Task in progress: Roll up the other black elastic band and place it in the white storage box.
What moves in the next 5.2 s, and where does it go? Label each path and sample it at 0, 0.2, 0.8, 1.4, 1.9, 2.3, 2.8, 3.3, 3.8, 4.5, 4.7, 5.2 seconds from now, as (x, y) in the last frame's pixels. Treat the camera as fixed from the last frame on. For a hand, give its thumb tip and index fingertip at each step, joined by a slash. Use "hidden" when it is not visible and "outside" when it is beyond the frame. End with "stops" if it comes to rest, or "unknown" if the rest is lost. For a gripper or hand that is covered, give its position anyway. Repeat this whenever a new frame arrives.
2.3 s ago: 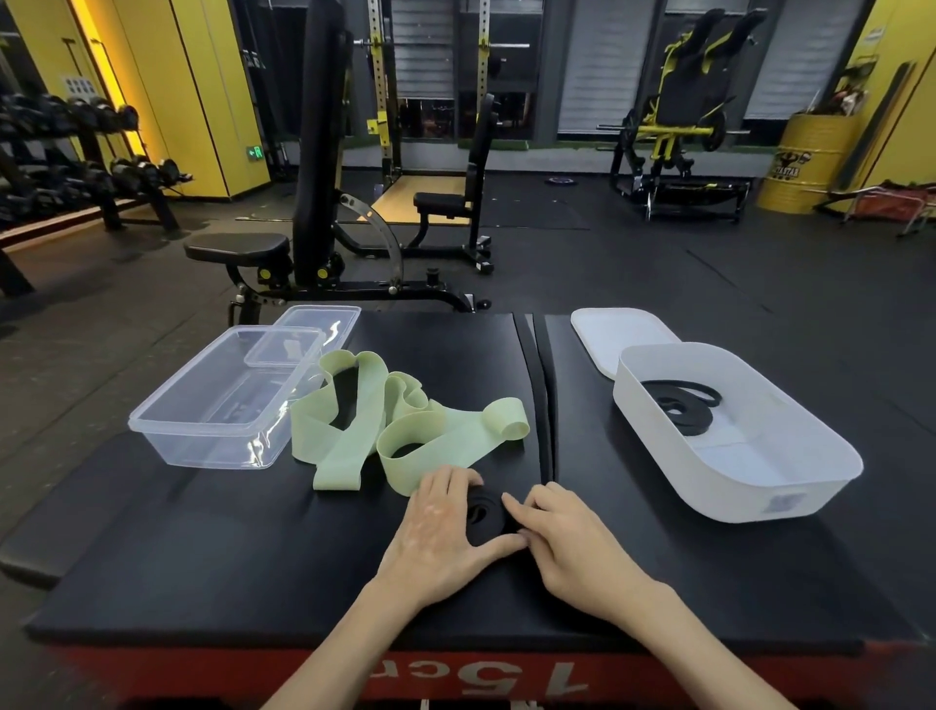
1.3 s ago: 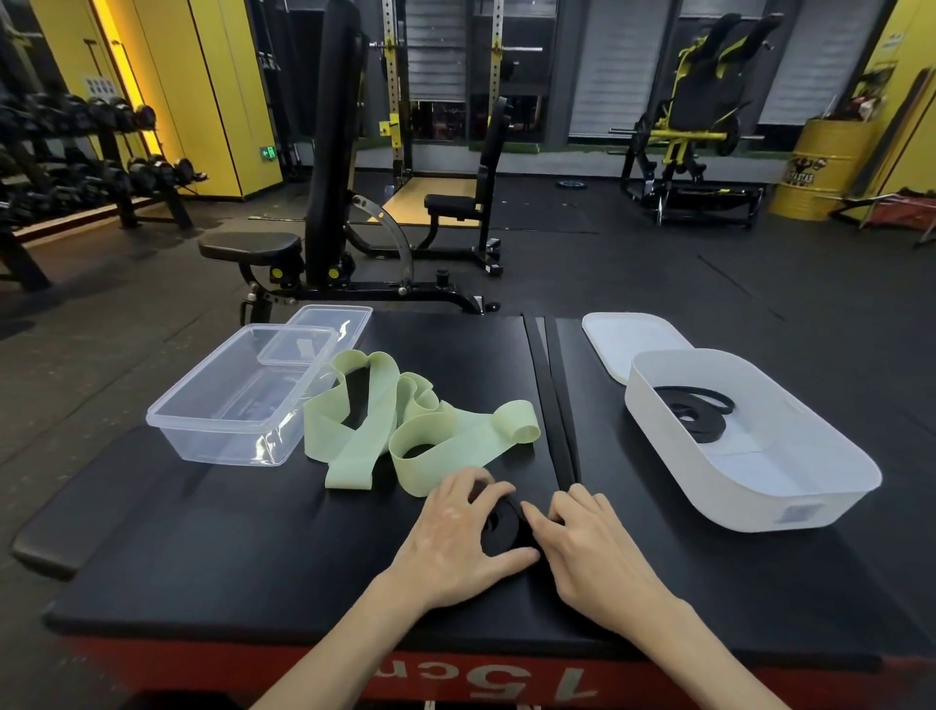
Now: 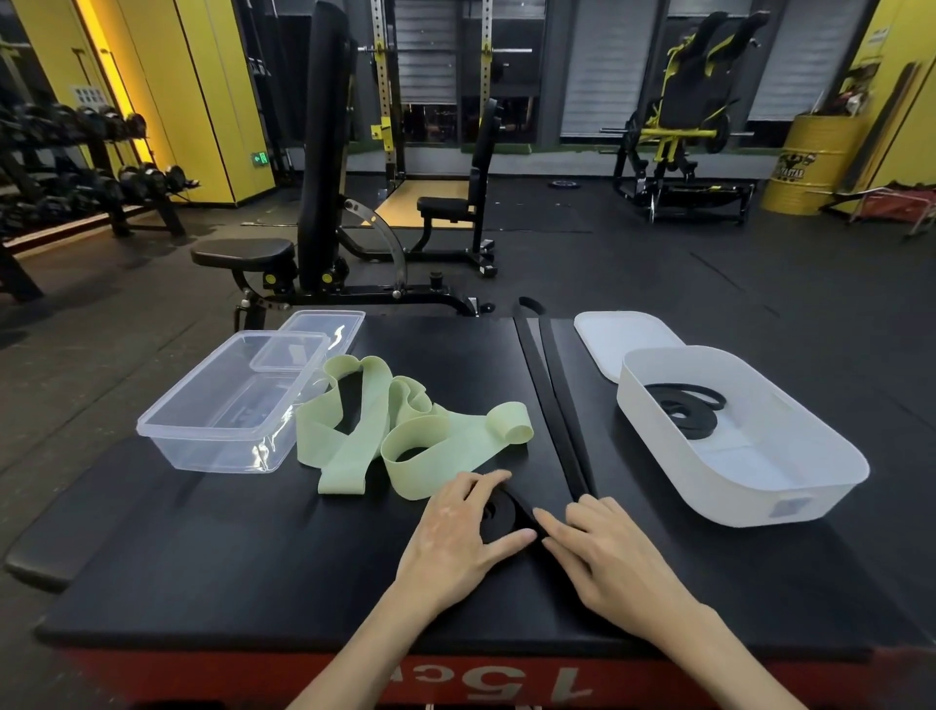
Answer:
left hand: (533, 525)/(511, 465) (528, 525)/(507, 464) (521, 522)/(516, 472) (520, 534)/(502, 465) (542, 534)/(492, 473) (522, 544)/(503, 466) (539, 540)/(490, 475) (526, 540)/(499, 469) (524, 541)/(496, 459) (536, 553)/(485, 476) (533, 562)/(497, 463) (533, 564)/(498, 463)
right hand: (548, 537)/(537, 512) (542, 540)/(530, 517) (556, 546)/(530, 508) (559, 538)/(534, 505) (550, 540)/(538, 516) (565, 550)/(546, 514) (550, 541)/(538, 515) (567, 551)/(552, 508) (563, 543)/(535, 506) (541, 549)/(538, 522) (555, 545)/(535, 513) (544, 542)/(541, 519)

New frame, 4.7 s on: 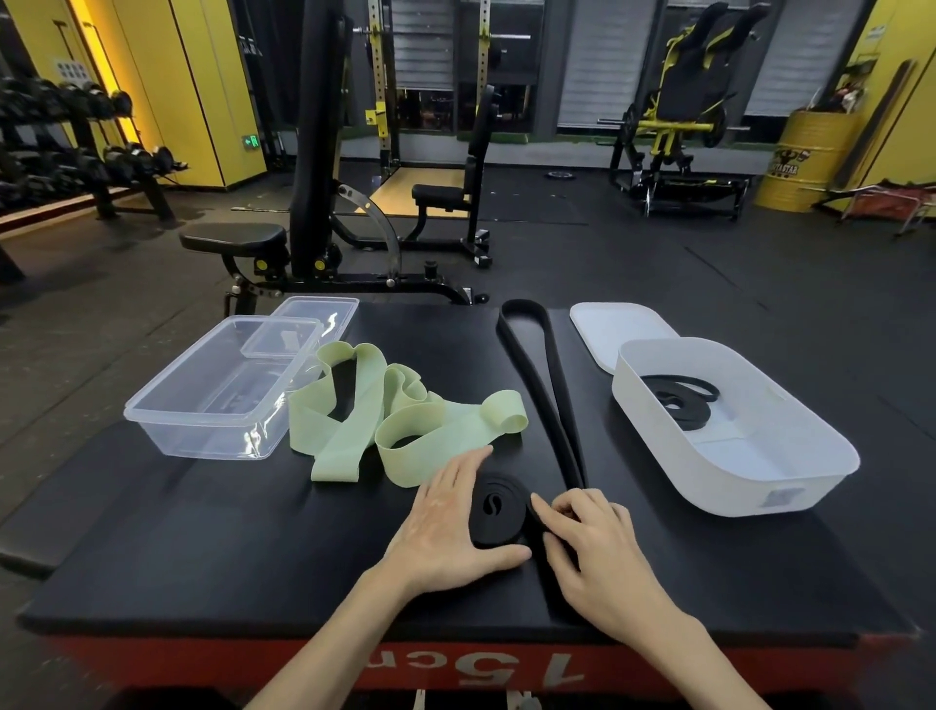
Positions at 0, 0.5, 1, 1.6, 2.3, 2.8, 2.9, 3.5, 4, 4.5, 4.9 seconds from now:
left hand: (528, 550)/(493, 451) (528, 552)/(493, 451) (508, 549)/(507, 464) (526, 565)/(507, 462) (529, 521)/(505, 446) (522, 528)/(499, 449) (525, 529)/(495, 448) (519, 522)/(492, 449) (517, 533)/(497, 456) (526, 533)/(489, 456) (529, 545)/(493, 450)
right hand: (550, 534)/(530, 501) (538, 530)/(536, 508) (552, 532)/(528, 491) (550, 540)/(530, 499) (561, 502)/(545, 477) (553, 506)/(545, 483) (541, 513)/(538, 486) (570, 520)/(547, 486) (565, 530)/(542, 500) (561, 526)/(545, 498) (558, 523)/(540, 500)

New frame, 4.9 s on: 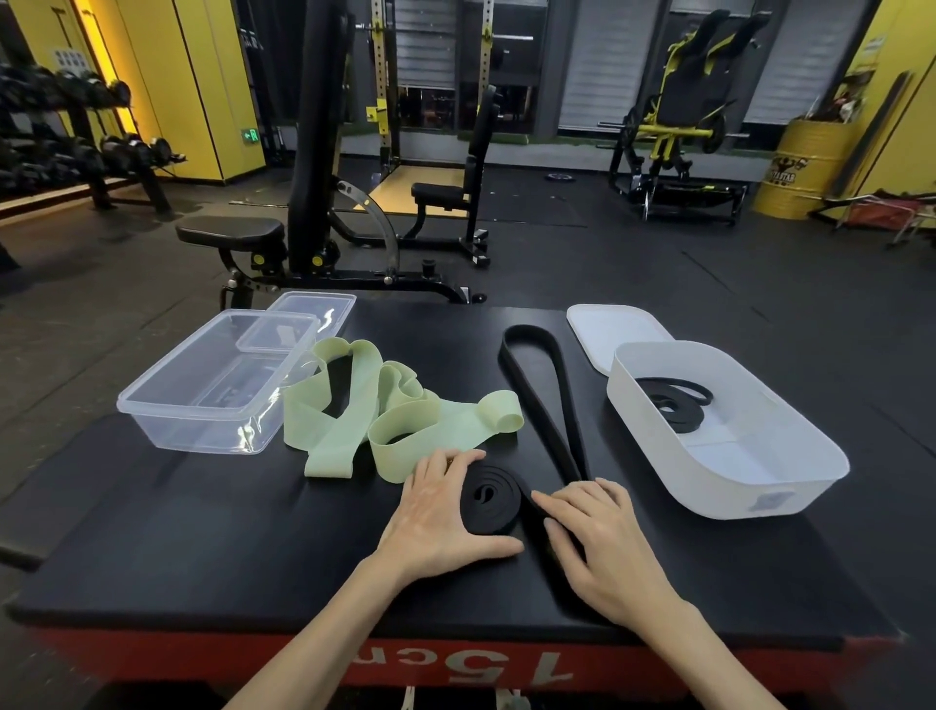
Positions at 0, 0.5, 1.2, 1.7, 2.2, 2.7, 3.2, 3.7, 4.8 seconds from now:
left hand: (521, 543)/(488, 449) (522, 538)/(490, 445) (521, 548)/(487, 442) (508, 548)/(489, 447) (506, 541)/(488, 437) (522, 546)/(487, 440) (513, 543)/(489, 441) (503, 536)/(482, 440) (523, 524)/(481, 441)
right hand: (550, 522)/(533, 499) (549, 522)/(532, 495) (554, 522)/(540, 498) (568, 525)/(532, 491) (566, 524)/(534, 495) (551, 528)/(543, 494) (566, 522)/(539, 492) (568, 530)/(537, 496) (545, 521)/(534, 489)

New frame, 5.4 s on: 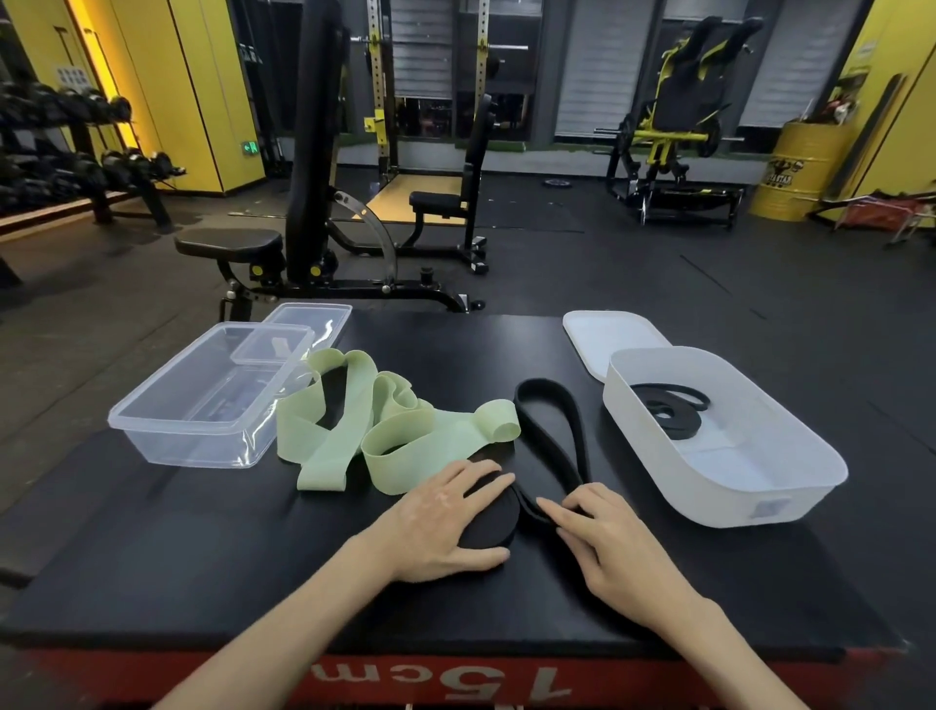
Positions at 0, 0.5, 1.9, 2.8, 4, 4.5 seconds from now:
wide black elastic band: (493, 514) (501, 499) (499, 506) (512, 510) (517, 496) (512, 500)
left hand: (510, 548)/(513, 463) (525, 517)/(489, 448) (523, 540)/(506, 455) (533, 541)/(522, 463) (543, 504)/(496, 443) (535, 527)/(515, 449)
right hand: (561, 527)/(538, 500) (541, 528)/(533, 505) (564, 523)/(546, 490) (569, 521)/(555, 499) (578, 519)/(557, 486) (574, 522)/(562, 480)

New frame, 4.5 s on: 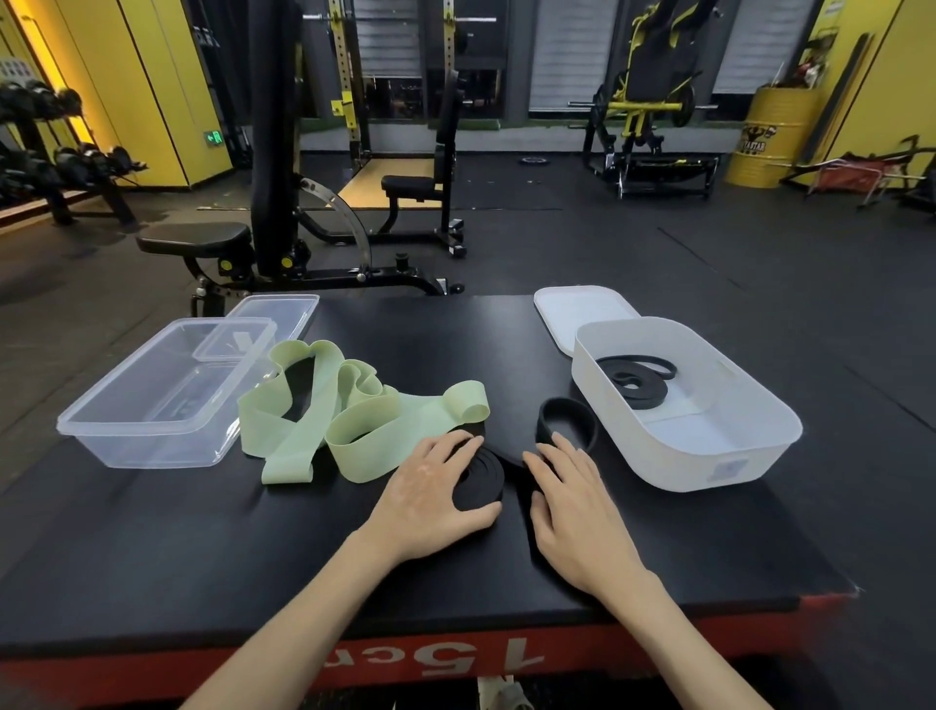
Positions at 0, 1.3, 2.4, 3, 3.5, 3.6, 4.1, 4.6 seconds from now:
left hand: (500, 503)/(482, 428) (508, 486)/(463, 425) (514, 502)/(454, 431) (497, 520)/(486, 434) (529, 490)/(470, 425) (530, 497)/(472, 426) (515, 518)/(514, 438) (519, 516)/(492, 422)
right hand: (542, 496)/(530, 456) (546, 492)/(527, 468) (527, 496)/(521, 476) (532, 495)/(526, 473) stops

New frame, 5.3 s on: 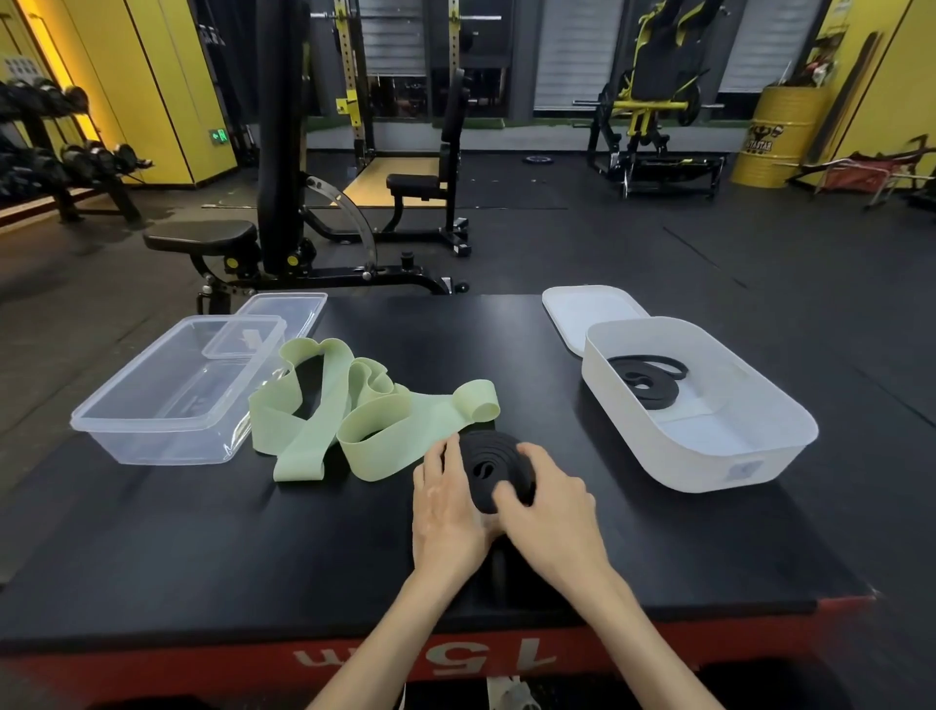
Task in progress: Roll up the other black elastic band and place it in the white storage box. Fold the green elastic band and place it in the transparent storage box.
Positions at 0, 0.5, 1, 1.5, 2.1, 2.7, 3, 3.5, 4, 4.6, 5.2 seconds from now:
wide black elastic band: (493, 468) (478, 470) (481, 472) (477, 464) (511, 440) (694, 367) (697, 392) (685, 413) (684, 416) (685, 426) (685, 426)
left hand: (505, 490)/(454, 425) (452, 545)/(459, 433) (457, 460)/(461, 438) (443, 452)/(456, 437) (449, 437)/(454, 422) (636, 388)/(632, 390) (644, 383)/(625, 342) (585, 421)/(568, 386) (586, 420)/(568, 384) (588, 417)/(567, 385) (523, 403)/(523, 415)
right hand: (504, 475)/(514, 435) (431, 506)/(513, 442) (468, 523)/(496, 420) (441, 496)/(486, 427) (478, 472)/(515, 399) (654, 389)/(687, 345) (664, 408)/(687, 387) (648, 443)/(677, 386) (644, 442)/(678, 385) (650, 387)/(679, 393) (625, 349)/(625, 361)

